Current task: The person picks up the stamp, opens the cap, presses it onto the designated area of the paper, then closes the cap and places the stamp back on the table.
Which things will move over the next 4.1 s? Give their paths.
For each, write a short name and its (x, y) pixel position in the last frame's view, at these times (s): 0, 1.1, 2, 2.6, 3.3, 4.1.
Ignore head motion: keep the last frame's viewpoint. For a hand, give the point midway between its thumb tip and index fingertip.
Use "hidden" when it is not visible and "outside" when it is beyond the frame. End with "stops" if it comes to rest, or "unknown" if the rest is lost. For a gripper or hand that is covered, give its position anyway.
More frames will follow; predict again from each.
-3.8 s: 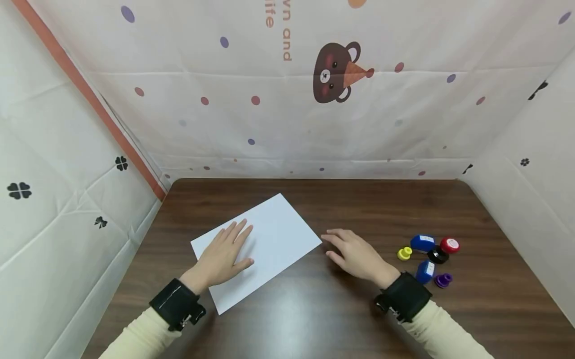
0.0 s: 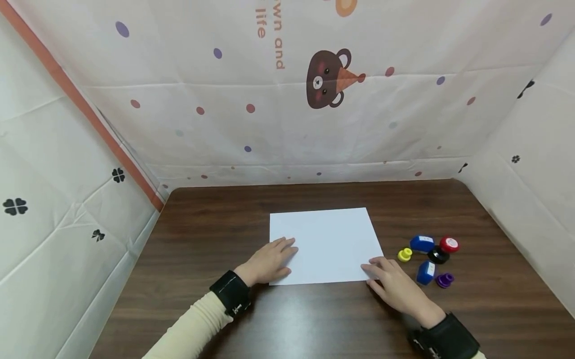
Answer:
small yellow stamp: (404, 254) hidden (400, 255) (384, 247) (341, 230) (313, 232)
right hand: (368, 277) (394, 259) (404, 255) (388, 249) (345, 232) (316, 234)

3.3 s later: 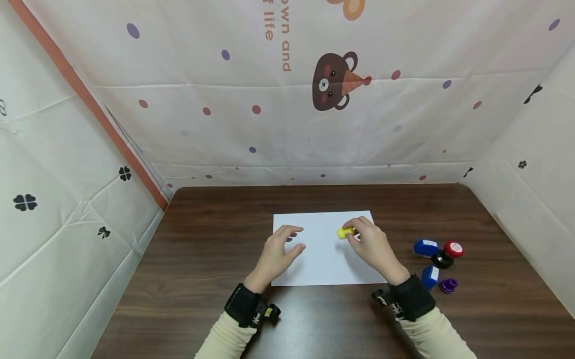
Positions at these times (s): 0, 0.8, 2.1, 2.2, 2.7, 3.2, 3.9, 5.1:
small yellow stamp: (345, 232) (316, 234) (314, 226) (310, 224) (291, 222) (284, 224) stops
yellow stamp cap: hidden (311, 235) (274, 233) (271, 233) (264, 234) stops
left hand: (305, 239) (316, 236) (278, 235) (275, 235) (268, 236) stops
right hand: (348, 235) (320, 235) (317, 227) (313, 225) (293, 222) (285, 223) stops

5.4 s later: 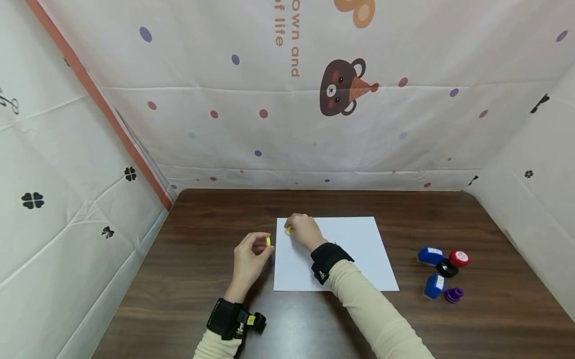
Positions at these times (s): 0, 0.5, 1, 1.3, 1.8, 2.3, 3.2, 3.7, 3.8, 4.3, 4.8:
small yellow stamp: (288, 230) (295, 225) (308, 229) (313, 237) (320, 249) (320, 255) (315, 259) (314, 262) (311, 261) (278, 240) (249, 221)
yellow stamp cap: (268, 241) (275, 240) (285, 241) (295, 243) (309, 250) (314, 255) hidden hidden hidden hidden hidden
left hand: (272, 243) (278, 242) (289, 243) (300, 246) (314, 253) (320, 259) (318, 264) (318, 265) (317, 265) (282, 242) (252, 223)
right hand: (289, 229) (298, 225) (311, 230) (316, 239) (323, 252) (324, 258) (318, 260) (314, 261) (315, 261) (334, 264) (352, 265)

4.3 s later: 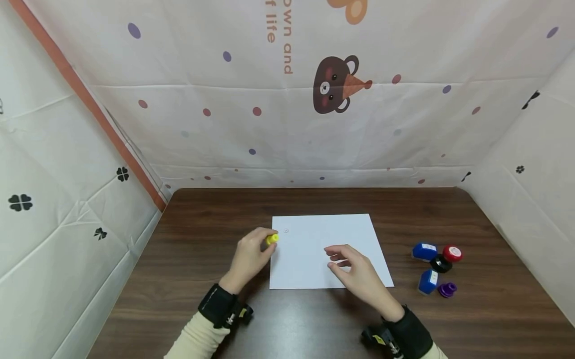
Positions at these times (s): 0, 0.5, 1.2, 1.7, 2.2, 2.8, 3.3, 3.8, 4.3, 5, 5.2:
small yellow stamp: (272, 238) (244, 220) (238, 222) stops
blue rectangular stamp: (429, 282) (429, 282) (429, 282) (429, 282) (429, 282) (429, 282) (426, 281) (424, 280) (423, 279) (420, 278) (411, 272)
left hand: (277, 241) (248, 222) (239, 221) (237, 217) (244, 222) (249, 228) (250, 230) (253, 234) (255, 235) stops
right hand: (329, 261) (347, 262) (360, 263) (387, 266) (424, 270) (431, 284) (431, 281) (427, 283) (428, 282) (422, 281) (414, 276)

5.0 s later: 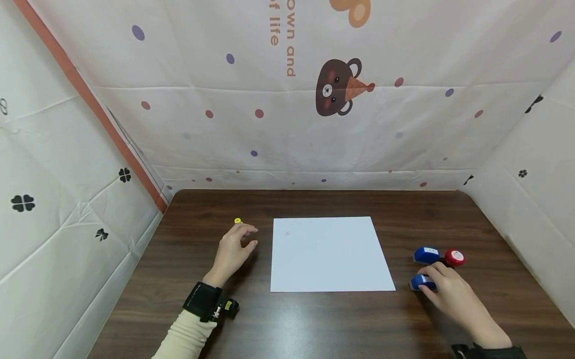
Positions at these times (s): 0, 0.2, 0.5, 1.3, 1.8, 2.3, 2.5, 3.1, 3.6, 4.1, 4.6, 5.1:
blue rectangular stamp: (422, 282) (413, 276) (390, 266) (339, 242) (322, 241) (318, 243) (318, 243) (330, 240) (332, 238) (319, 229) (310, 223) (302, 226)
translucent gray stamp cap: hidden (404, 280) (381, 269) (328, 244) (311, 242) (307, 241) (306, 241) (291, 238) (280, 238) stops
left hand: (256, 238) (258, 238) (265, 239) (295, 243) (310, 240) (311, 242) (311, 242) (294, 239) (283, 240) stops
right hand: (425, 286) (417, 280) (393, 270) (345, 242) (328, 239) (323, 240) (323, 241) (335, 238) (338, 235) (322, 227) (309, 222) (301, 224)

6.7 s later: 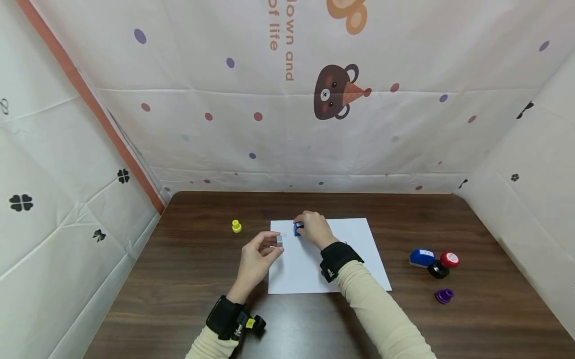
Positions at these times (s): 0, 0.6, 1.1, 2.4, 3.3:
blue rectangular stamp: (298, 228) (298, 229) (298, 229) (307, 219) (304, 247)
translucent gray stamp cap: (279, 240) (278, 241) (276, 242) (276, 239) (291, 247)
left hand: (282, 243) (282, 244) (278, 245) (279, 242) (293, 250)
right hand: (298, 227) (298, 227) (298, 227) (309, 217) (311, 246)

